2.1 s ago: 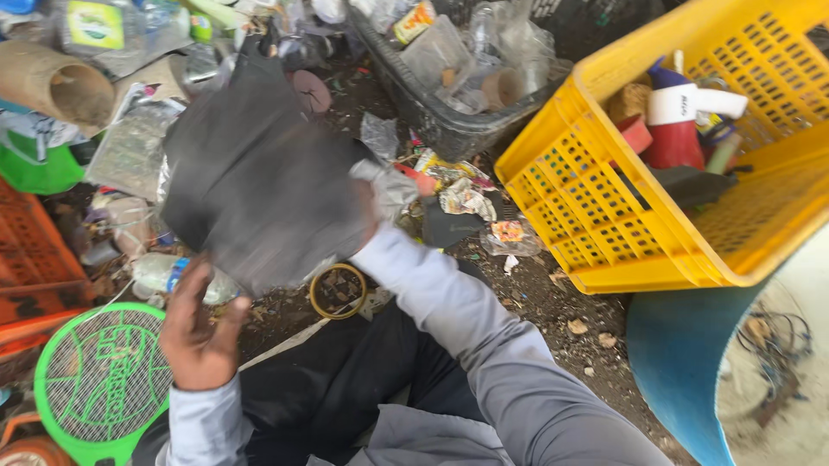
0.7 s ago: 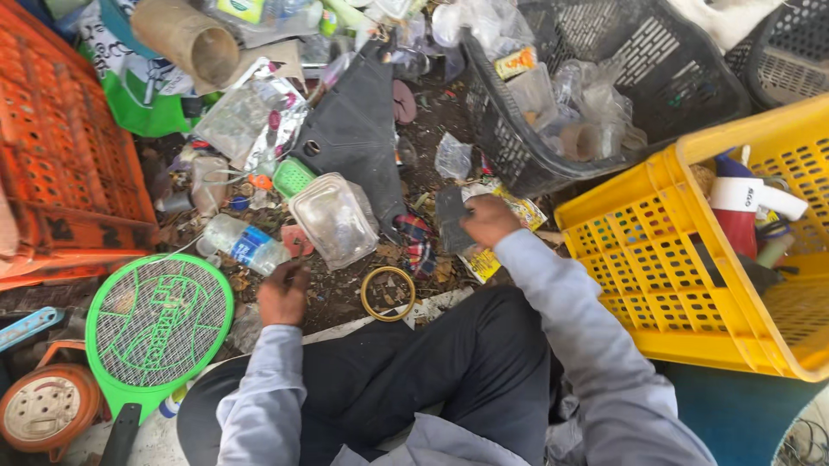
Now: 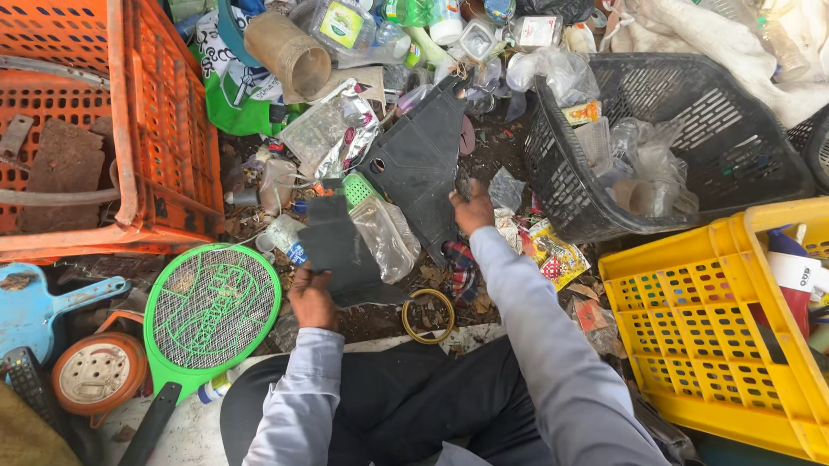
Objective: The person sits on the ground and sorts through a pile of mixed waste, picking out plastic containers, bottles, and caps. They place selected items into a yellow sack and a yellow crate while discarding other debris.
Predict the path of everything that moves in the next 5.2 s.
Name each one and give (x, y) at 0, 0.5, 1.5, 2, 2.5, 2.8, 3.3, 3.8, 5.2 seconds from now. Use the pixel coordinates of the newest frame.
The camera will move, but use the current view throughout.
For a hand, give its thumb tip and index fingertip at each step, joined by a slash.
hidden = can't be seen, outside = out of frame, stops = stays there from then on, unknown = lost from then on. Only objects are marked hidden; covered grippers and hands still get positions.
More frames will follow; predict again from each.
small dark plastic sheet: (334, 246) (328, 244) (500, 234) (666, 202) hidden hidden hidden hidden hidden
triangular black plastic panel: (421, 155) (445, 159) (406, 207) (516, 197) hidden hidden hidden hidden hidden
clear plastic food container: (385, 238) (385, 238) (385, 238) (385, 238) (385, 238) (368, 235) (430, 244) (630, 119) (630, 119)
small orange-labelled bottle: (582, 113) (582, 113) (582, 113) (582, 113) (582, 113) (582, 113) (582, 113) (582, 113) (560, 100)
left hand: (327, 273)/(324, 257) (314, 267)/(313, 256) (322, 266)/(334, 262) (304, 236)/(313, 236) (303, 259)/(310, 255) (311, 258)/(317, 255) (328, 260)/(332, 257) (331, 256)/(334, 252) (319, 259)/(319, 259)
right hand: (445, 198)/(458, 187) (482, 219)/(486, 219) (475, 280)/(463, 256) (631, 251)/(620, 235) (658, 214)/(663, 209) (398, 252)/(411, 215) (452, 265)/(446, 229) (550, 195)/(571, 163) (568, 112)/(579, 81)

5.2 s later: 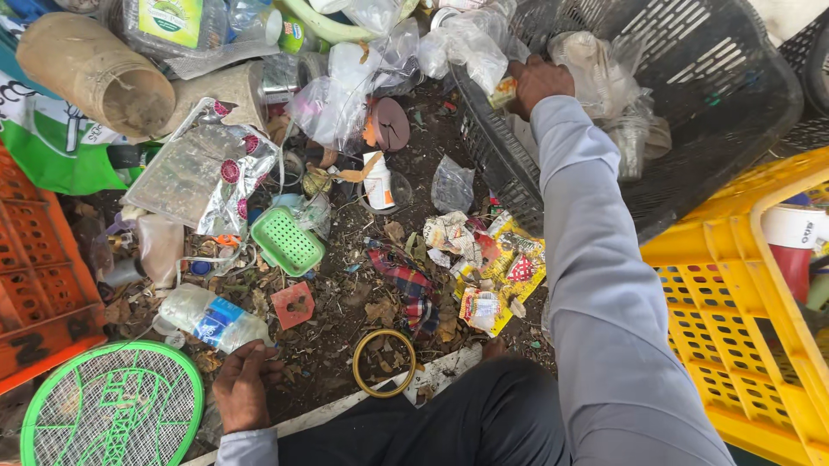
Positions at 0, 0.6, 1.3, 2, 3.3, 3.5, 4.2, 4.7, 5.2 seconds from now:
clear plastic bag: (466, 45) (438, 97) (426, 111) (299, 240) (327, 365) (329, 396) (306, 434) (300, 408) outside
small orange-labelled bottle: (504, 91) (412, 161) hidden hidden hidden hidden hidden hidden hidden
black perforated basket: (622, 104) (622, 104) (606, 129) (632, 112) stops
left hand: (258, 348)/(262, 342) (272, 341)/(274, 336) (284, 343)/(287, 336) (281, 343)/(290, 334) (321, 353)/(316, 338) (310, 355)/(314, 346) (274, 363)/(273, 349) (261, 342)/(271, 329) (256, 335)/(259, 320)
right hand: (515, 104)/(522, 63) (422, 179)/(425, 152) (594, 51)/outside (333, 293)/(325, 292) (358, 328)/(349, 325) (365, 318)/(360, 309) (364, 428)/(356, 416) (351, 328)/(335, 322) (347, 318)/(322, 310)

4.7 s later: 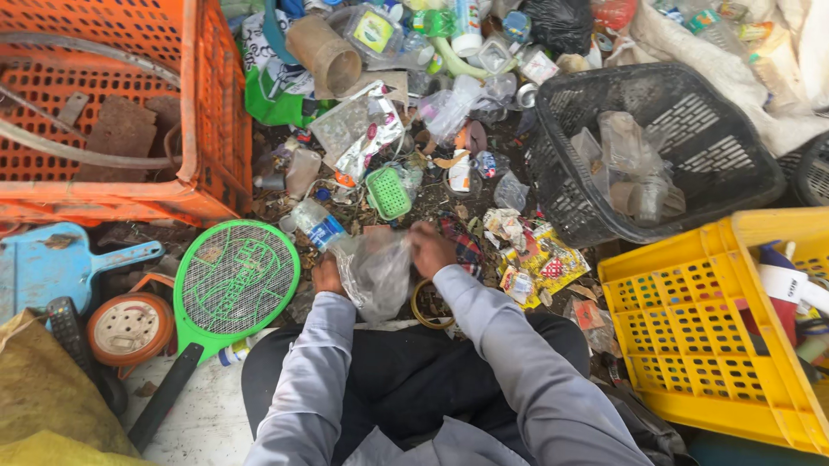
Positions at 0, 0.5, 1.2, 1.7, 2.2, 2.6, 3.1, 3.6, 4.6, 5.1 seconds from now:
clear plastic bag: (376, 273) (407, 207) (417, 279) (584, 304) (631, 404) stops
red plaid cloth scrap: (461, 243) (461, 243) (461, 243) (461, 243) (465, 243) (568, 318) hidden hidden hidden hidden
crumpled printed paper: (505, 228) (505, 228) (505, 228) (505, 228) (505, 228) (505, 228) (532, 230) (638, 378) hidden hidden
left hand: (329, 250)/(335, 247) (327, 244)/(327, 238) (394, 275)/(401, 263) (377, 249)/(381, 242) (365, 256)/(368, 247) (379, 255)/(382, 247) (377, 253)/(379, 245) (381, 259)/(382, 249) (386, 259)/(385, 252) (388, 263)/(383, 255)
right hand: (416, 241)/(406, 232) (460, 179)/(449, 165) (405, 309)/(412, 278) (579, 280)/(571, 263) (481, 285)/(462, 248) (573, 351)/(566, 325) (536, 254)/(540, 227) (598, 390)/(597, 364) (541, 299)/(524, 283) (540, 318)/(519, 306)

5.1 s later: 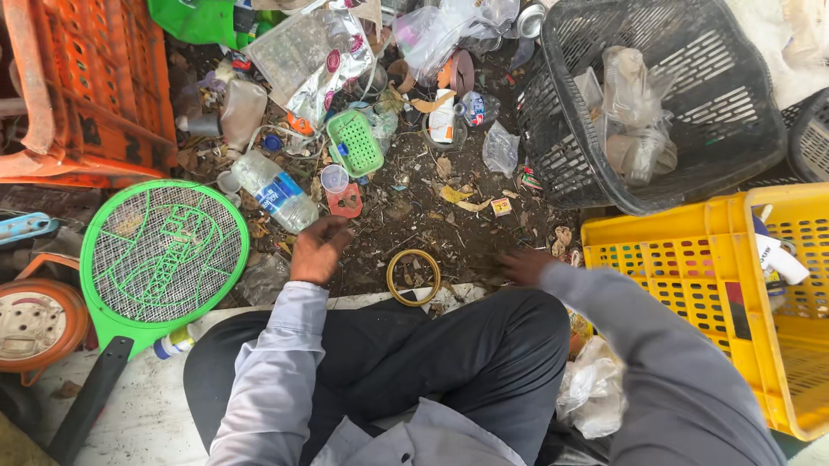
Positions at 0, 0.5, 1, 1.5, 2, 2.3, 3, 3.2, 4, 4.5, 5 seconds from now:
yellow tape ring: (413, 277) (414, 274) (369, 188) (387, 215) (423, 237) (799, 319) stops
small green perforated basket: (354, 142) (354, 142) (354, 142) (354, 142) (354, 142) (345, 146) (416, 204) (440, 218) (773, 284) hidden hidden
small white bottle with orange label: (442, 116) (442, 116) (442, 116) (442, 116) (442, 116) (442, 116) (442, 116) (442, 116) (442, 116) (412, 120) (333, 231)
clear round plastic cup: (447, 132) hidden hidden hidden hidden hidden hidden hidden hidden (380, 126) (356, 230)
left hand: (347, 233)/(342, 221) (394, 283)/(394, 277) (369, 226)/(359, 210) (369, 224)/(377, 237) (349, 228)/(358, 236) (352, 181)/(343, 159) (426, 246)/(413, 221) (455, 273)/(442, 233) (339, 225)/(322, 203) (351, 218)/(340, 205) (344, 215)/(340, 214)
right hand: (514, 279)/(493, 267) (446, 197)/(438, 187) (459, 182)/(461, 182) (729, 409)/(753, 395) (470, 246)/(462, 236) (626, 238)/(615, 228) (415, 218)/(403, 203) (434, 231)/(420, 220) (421, 162)/(431, 145) (400, 152)/(426, 110) (392, 239)/(394, 224)

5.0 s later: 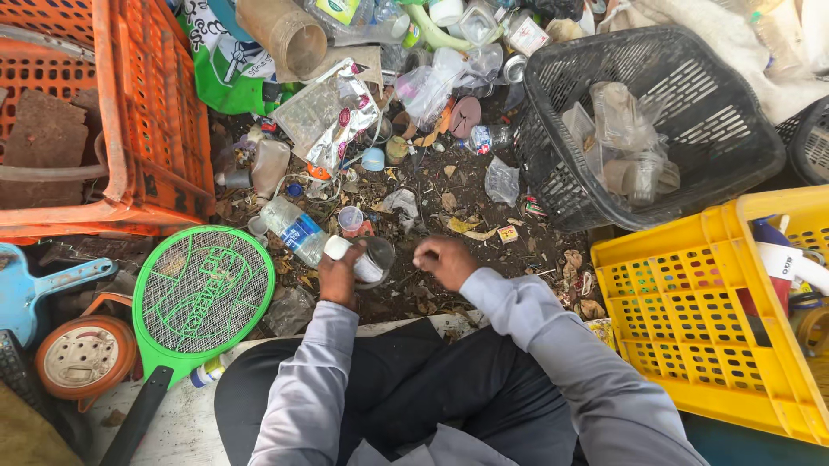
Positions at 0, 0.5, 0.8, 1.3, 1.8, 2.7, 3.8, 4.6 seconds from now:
small white bottle with orange label: (354, 259) (362, 266) (350, 264) (258, 269) (331, 276) hidden outside hidden
clear round plastic cup: (374, 256) (412, 246) (416, 251) (303, 296) (350, 272) hidden outside hidden
water bottle with blue label: (295, 230) (295, 230) (295, 230) (295, 230) (295, 230) (290, 219) (492, 213) hidden
green mosquito racket: (203, 293) (203, 293) (203, 293) (203, 293) (203, 293) (203, 293) (203, 293) (197, 272)
left hand: (363, 247)/(359, 246) (375, 252)/(368, 247) (360, 245)/(353, 238) (285, 241)/(272, 243) (345, 251)/(345, 244) (334, 236)/(314, 233) (258, 237)/(227, 229) (180, 268)/(109, 250)
right hand: (408, 266)/(410, 253) (423, 246)/(422, 242) (431, 250)/(428, 242) (306, 265)/(293, 257) (341, 277)/(349, 231) unknown

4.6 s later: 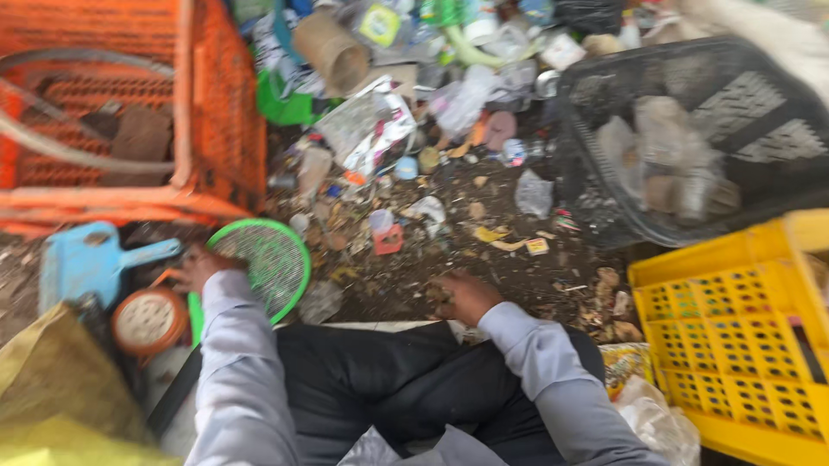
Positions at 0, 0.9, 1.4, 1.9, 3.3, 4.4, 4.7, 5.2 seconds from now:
green mosquito racket: (256, 269) (193, 284) stops
wide brown tube: (332, 50) (332, 50) (332, 50) (332, 50) (267, 129) (420, 279) (593, 155) hidden
translucent brownish bottle: (312, 170) (312, 170) (312, 170) (326, 166) (472, 191) (472, 191) (472, 191) hidden
small grey cup: (281, 181) (281, 181) (281, 181) (296, 174) hidden (318, 228) stops
left hand: (244, 264)/(191, 243) (275, 236)/(246, 229) (418, 210)/(397, 200) (335, 173)/(303, 173) (312, 134)/(294, 127) (355, 255)/(343, 239) (349, 243)/(348, 237) (360, 234)/(357, 229)
right hand: (437, 311)/(432, 279) (427, 300)/(425, 273) (422, 304)/(416, 274) (419, 310)/(407, 280) (421, 316)/(406, 286) (432, 295)/(426, 255) (602, 177)/(613, 137) (440, 210)/(440, 187)

